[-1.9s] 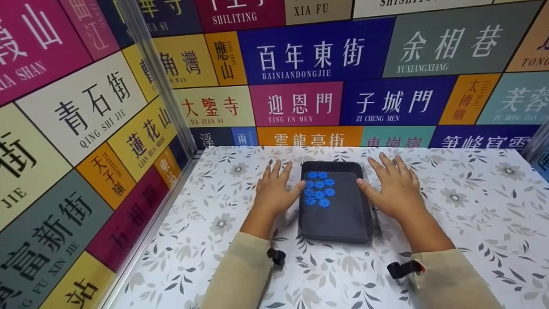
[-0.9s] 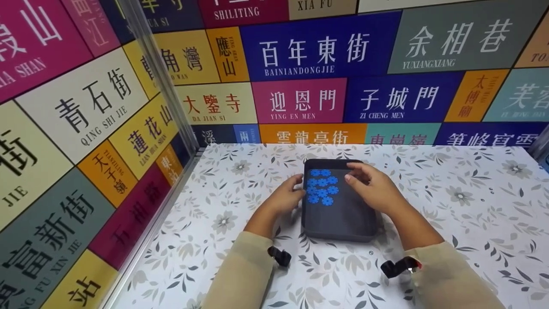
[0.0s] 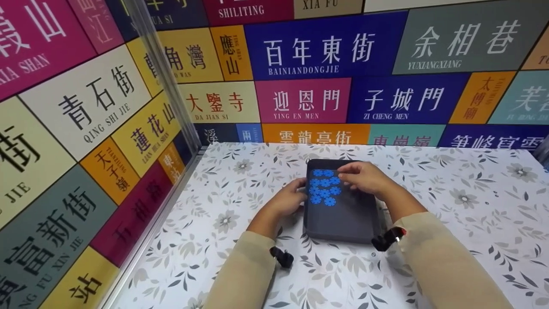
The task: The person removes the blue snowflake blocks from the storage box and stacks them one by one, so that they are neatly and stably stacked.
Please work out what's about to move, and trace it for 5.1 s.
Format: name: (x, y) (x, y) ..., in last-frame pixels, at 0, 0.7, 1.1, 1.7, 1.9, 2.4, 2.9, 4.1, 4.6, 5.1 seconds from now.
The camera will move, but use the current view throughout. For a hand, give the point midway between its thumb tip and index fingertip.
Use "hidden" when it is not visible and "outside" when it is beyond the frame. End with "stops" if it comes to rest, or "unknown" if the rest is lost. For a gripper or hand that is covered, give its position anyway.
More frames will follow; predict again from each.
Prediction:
blue snowflake block: (335, 191) (335, 191) (335, 191) (333, 191) (333, 191) (334, 188) (334, 174) (386, 181) (392, 186) (393, 187)
right hand: (342, 170) (339, 176) (339, 181) (339, 187) (340, 188) (339, 181) (341, 167) (393, 173) (400, 176) (401, 178)

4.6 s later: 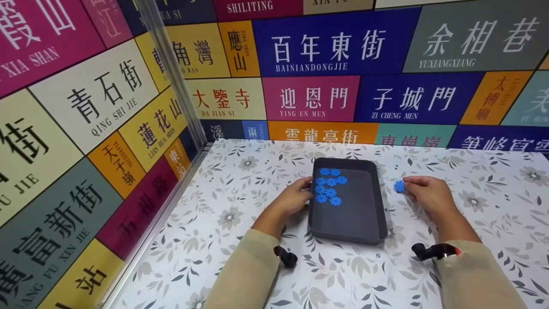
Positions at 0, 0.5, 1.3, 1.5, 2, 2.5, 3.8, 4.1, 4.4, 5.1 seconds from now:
right hand: (408, 177) (409, 179) (408, 174) (405, 171) (385, 170) (371, 169) (350, 154) (350, 154) (346, 163) (346, 175)

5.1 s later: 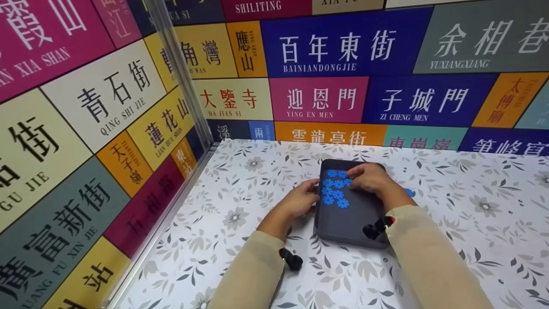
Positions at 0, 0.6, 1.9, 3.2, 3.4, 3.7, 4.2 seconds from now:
blue snowflake block: (348, 182) (349, 181) (348, 168) (407, 181) (408, 187) stops
right hand: (353, 177) (352, 177) (353, 158) (413, 172) (416, 176) (415, 180) (416, 181)

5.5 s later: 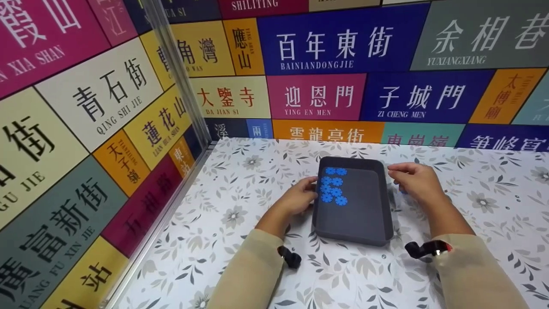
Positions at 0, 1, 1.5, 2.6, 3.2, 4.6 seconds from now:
right hand: (393, 166) (356, 170) (346, 167) (341, 178) (344, 189) (345, 194)

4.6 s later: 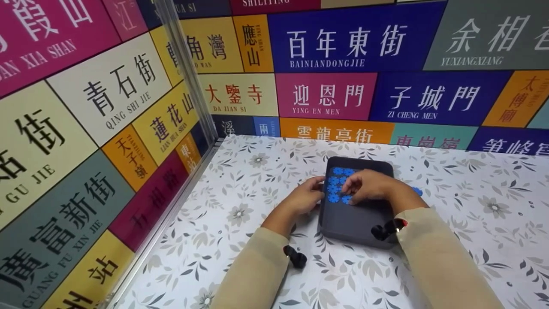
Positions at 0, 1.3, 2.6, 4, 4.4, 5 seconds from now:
blue snowflake block: (347, 199) (372, 174) (415, 189) stops
right hand: (352, 195) (380, 162) (422, 175) (421, 178) (422, 172) (409, 163)

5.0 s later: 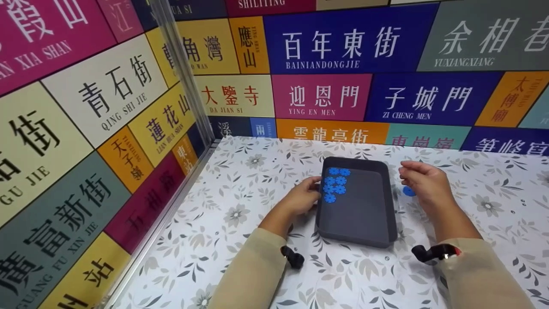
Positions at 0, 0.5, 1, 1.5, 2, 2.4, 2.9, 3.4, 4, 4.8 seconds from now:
right hand: (404, 163) (382, 164) (365, 159) (356, 146) (353, 153) (347, 168) (343, 181) (343, 185) (346, 179) (345, 172)

